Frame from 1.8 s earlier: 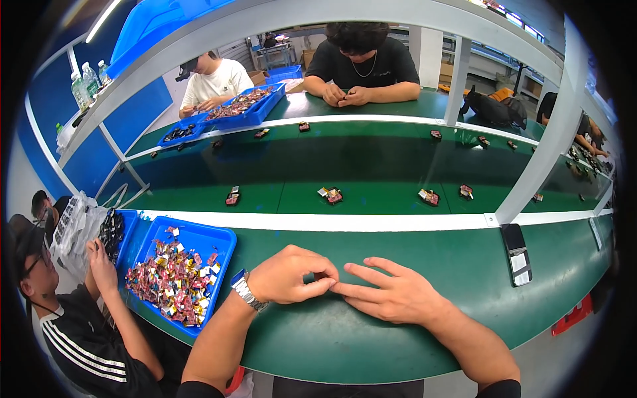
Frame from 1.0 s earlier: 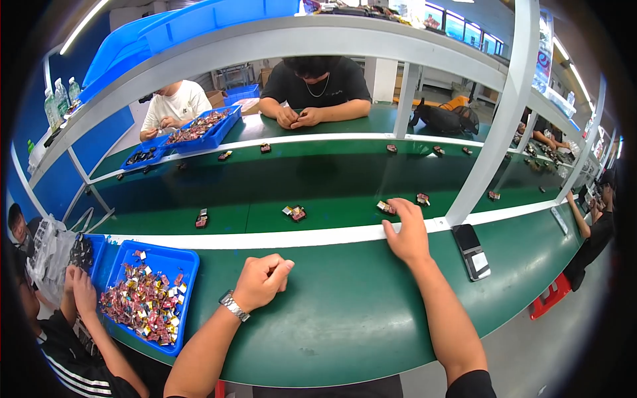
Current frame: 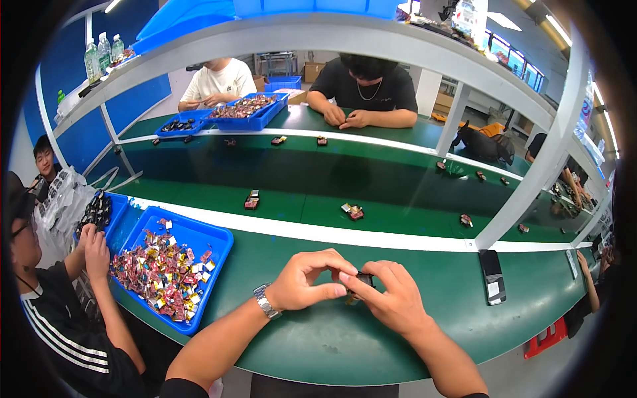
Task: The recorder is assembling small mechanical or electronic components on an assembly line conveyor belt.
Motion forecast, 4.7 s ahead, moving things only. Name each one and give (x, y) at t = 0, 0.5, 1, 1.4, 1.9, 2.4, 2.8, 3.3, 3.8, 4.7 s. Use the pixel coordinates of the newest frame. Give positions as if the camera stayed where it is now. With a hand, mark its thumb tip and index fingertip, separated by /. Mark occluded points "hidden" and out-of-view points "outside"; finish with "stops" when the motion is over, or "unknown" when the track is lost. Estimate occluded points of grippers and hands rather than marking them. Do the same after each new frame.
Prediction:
small black housing with red circuit board: (359, 286) (361, 285) (355, 291) (348, 288) (351, 276) (355, 282) (353, 273) (364, 274) (360, 274) (358, 274)
left hand: (344, 292)/(354, 274) (344, 302)/(353, 289) (343, 291)/(350, 264) (347, 276)/(354, 275) (341, 269)/(350, 256) (343, 284)/(357, 273) (332, 268)/(340, 259) (350, 272)/(353, 260) (348, 278)/(357, 262) (340, 272)/(349, 261)
right hand: (365, 291)/(343, 276) (361, 296)/(346, 292) (361, 297)/(347, 279) (360, 295)/(350, 262) (357, 286)/(346, 269) (356, 293)/(343, 282) (354, 285)/(347, 267) (360, 282)/(359, 271) (360, 278)/(360, 274) (352, 282)/(351, 273)

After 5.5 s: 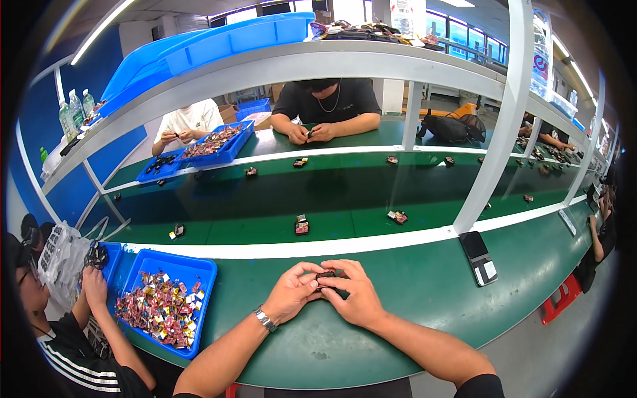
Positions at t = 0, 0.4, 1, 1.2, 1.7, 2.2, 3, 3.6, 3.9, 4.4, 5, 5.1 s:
small black housing with red circuit board: (326, 280) (328, 279) (334, 279) (329, 277) (308, 281) (300, 283) (351, 278) (361, 222) (371, 219) (395, 212) stops
small black housing with red circuit board: (302, 226) (302, 226) (302, 226) (302, 226) (302, 226) (302, 226) (302, 226) (302, 226) (302, 226) (359, 222) (355, 296) (355, 296)
right hand: (326, 291)/(320, 281) (326, 291)/(322, 281) (329, 289)/(324, 280) (324, 290)/(319, 279) (330, 283)/(326, 275) (334, 283)/(329, 275) (326, 285)/(323, 276) (379, 214)/(381, 211) (373, 206)/(383, 201) (356, 228)/(369, 215) (487, 207)/(489, 206) (473, 207)/(476, 206)

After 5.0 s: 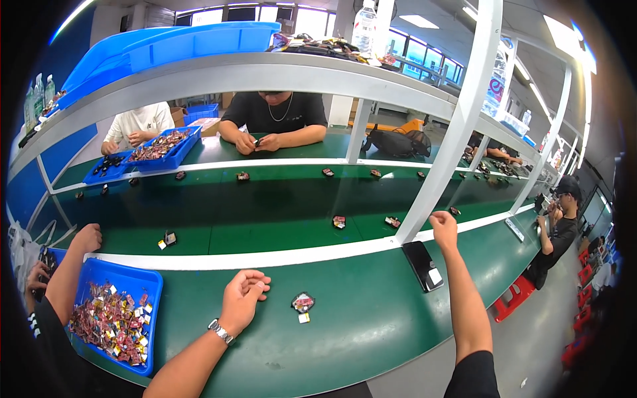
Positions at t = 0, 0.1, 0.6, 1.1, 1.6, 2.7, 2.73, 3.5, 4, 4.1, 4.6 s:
small black housing with red circuit board: (392, 222) (392, 222) (347, 264) (287, 311) (253, 280) (262, 289) stops
left hand: (260, 284)/(261, 277) (257, 286)/(258, 279) (267, 288)/(267, 282) (264, 285)/(274, 283) (245, 275)/(254, 264) (257, 283)/(263, 276) (257, 283)/(264, 276) (260, 290)/(265, 278) (255, 286)/(260, 277) stops
right hand: (429, 218)/(431, 217) (415, 219)/(418, 217) (433, 215)/(433, 213) (295, 302)/(292, 276) (289, 292)/(291, 289) (273, 292)/(271, 288) (273, 293)/(271, 289) (271, 297)/(268, 291) (266, 294)/(262, 287) stops

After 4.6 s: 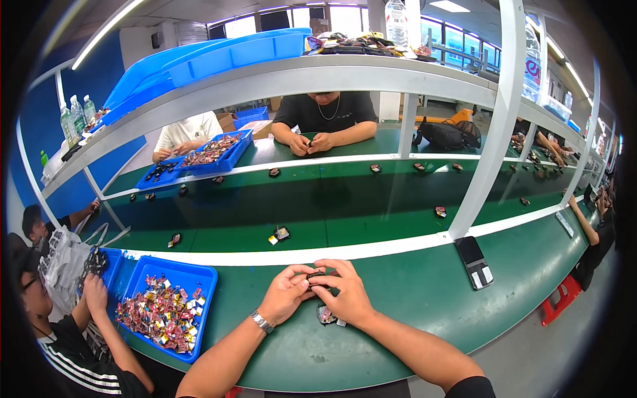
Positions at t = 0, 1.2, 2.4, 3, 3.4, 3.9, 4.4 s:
small black housing with red circuit board: (327, 315) (327, 315) (326, 313) (326, 298) (324, 290) stops
small black housing with red circuit board: (317, 281) (312, 278) (373, 221) stops
left hand: (307, 280)/(312, 271) (311, 278)/(313, 268) (305, 272)/(311, 269) (323, 288)/(332, 280) (319, 286)/(327, 278) (318, 286)/(324, 277) (320, 292)/(327, 280)
right hand: (317, 288)/(313, 280) (321, 283)/(317, 276) (335, 297)/(335, 286) (334, 293)/(336, 287) (333, 297)/(326, 288) (333, 295)/(330, 289) (330, 298)/(328, 294)

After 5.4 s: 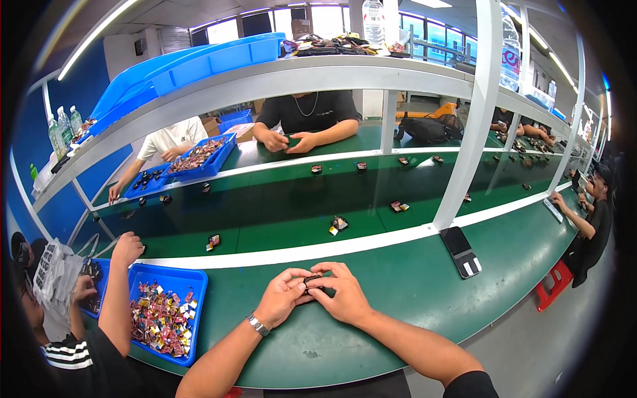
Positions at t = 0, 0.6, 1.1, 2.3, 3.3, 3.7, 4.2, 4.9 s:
small black housing with red circuit board: (313, 284) (318, 282) (308, 281) (295, 281) (317, 225) stops
small black housing with red circuit board: (339, 225) (339, 225) (339, 225) (339, 225) (339, 225) (382, 218) (321, 286) (306, 288)
right hand: (314, 291)/(310, 284) (315, 291)/(310, 283) (318, 284)/(314, 278) (311, 287)/(308, 273) (389, 227)/(399, 207) (389, 224)/(398, 206) (343, 288)/(335, 253) (317, 289)/(319, 282)

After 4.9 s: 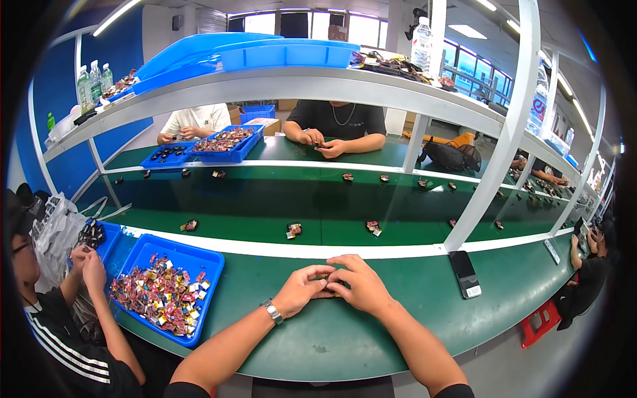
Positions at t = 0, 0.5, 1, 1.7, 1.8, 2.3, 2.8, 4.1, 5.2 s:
small black housing with red circuit board: (331, 283) (332, 277) (340, 278) (341, 273) (341, 273) (347, 273) (345, 273) (345, 272) (325, 269)

